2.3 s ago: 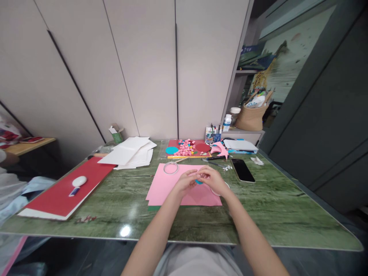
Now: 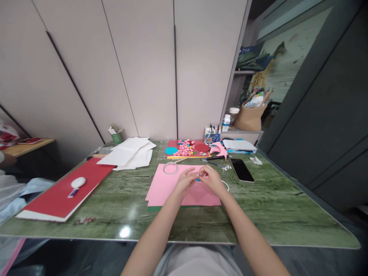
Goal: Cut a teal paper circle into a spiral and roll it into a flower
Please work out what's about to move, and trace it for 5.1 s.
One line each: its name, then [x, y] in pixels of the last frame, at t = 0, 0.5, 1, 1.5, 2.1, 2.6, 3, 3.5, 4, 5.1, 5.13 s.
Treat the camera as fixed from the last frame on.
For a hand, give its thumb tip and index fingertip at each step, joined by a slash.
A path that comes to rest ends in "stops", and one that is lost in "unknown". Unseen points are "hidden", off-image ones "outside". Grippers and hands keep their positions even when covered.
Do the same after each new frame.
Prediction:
right hand: [199, 176]/[199, 175] [198, 175]/[196, 173] [197, 180]/[193, 177] [198, 176]/[197, 174] [198, 177]/[197, 174] [198, 178]/[194, 176] [199, 175]/[196, 174] [198, 180]/[195, 177] [197, 182]/[193, 180] [198, 179]/[195, 176] [198, 180]/[195, 177]

